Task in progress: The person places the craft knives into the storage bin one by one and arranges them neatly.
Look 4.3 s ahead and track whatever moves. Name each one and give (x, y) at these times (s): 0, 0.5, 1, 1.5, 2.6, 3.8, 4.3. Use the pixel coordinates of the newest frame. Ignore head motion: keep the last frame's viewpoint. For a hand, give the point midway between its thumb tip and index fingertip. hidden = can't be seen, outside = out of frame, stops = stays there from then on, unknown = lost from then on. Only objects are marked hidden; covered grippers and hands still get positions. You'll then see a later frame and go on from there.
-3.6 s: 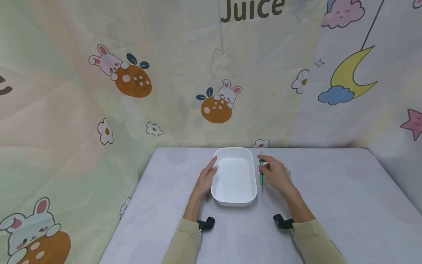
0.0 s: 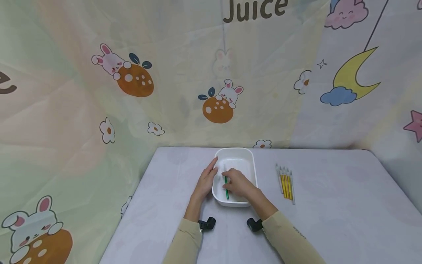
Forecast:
right hand: (223, 182) (224, 183) (224, 181) (226, 168) (253, 158) (271, 157) (275, 161)

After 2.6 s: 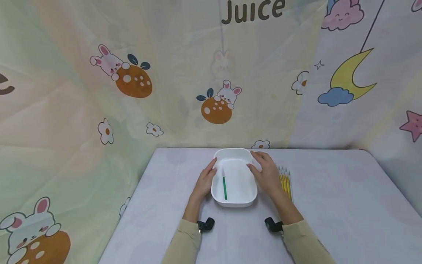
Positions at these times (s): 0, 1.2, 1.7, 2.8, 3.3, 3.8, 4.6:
right hand: (252, 159) (269, 157) (274, 161) (273, 170) (268, 174) (267, 174) (266, 169)

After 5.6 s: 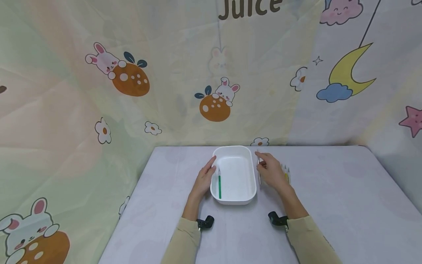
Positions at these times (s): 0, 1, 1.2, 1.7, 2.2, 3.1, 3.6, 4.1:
silver craft knife: (259, 169) (255, 165) (253, 166) (246, 166) (239, 168) (229, 172) (227, 174) (227, 177)
right hand: (259, 159) (255, 154) (253, 154) (246, 156) (239, 159) (228, 163) (226, 165) (225, 170)

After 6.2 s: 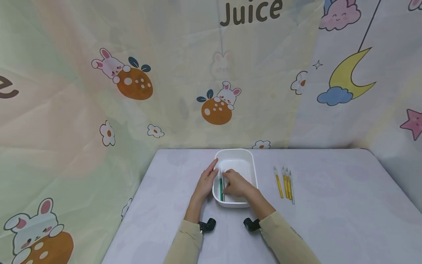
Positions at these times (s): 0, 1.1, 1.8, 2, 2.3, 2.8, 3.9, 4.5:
right hand: (223, 184) (227, 167) (236, 164) (236, 163) (238, 163) (243, 162) (258, 157) (264, 160)

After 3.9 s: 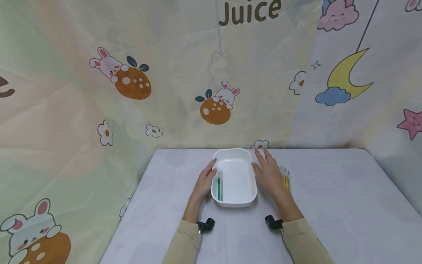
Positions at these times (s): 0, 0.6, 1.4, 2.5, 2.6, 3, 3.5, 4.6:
right hand: (257, 156) (263, 160) (270, 162) (272, 170) (273, 171) (272, 172) (272, 172) (272, 164)

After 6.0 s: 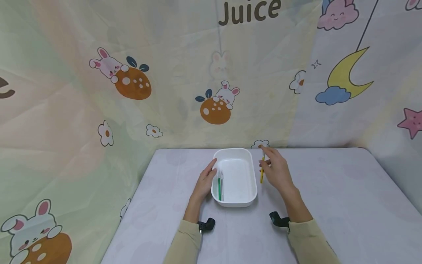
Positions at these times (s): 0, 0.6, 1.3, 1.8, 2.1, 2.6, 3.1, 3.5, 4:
yellow craft knife: (262, 166) (260, 162) (249, 166) (244, 168) (242, 169) (238, 171) (234, 174) (231, 175) (230, 179)
right hand: (262, 154) (261, 152) (249, 156) (243, 158) (241, 159) (237, 162) (232, 164) (229, 166) (227, 170)

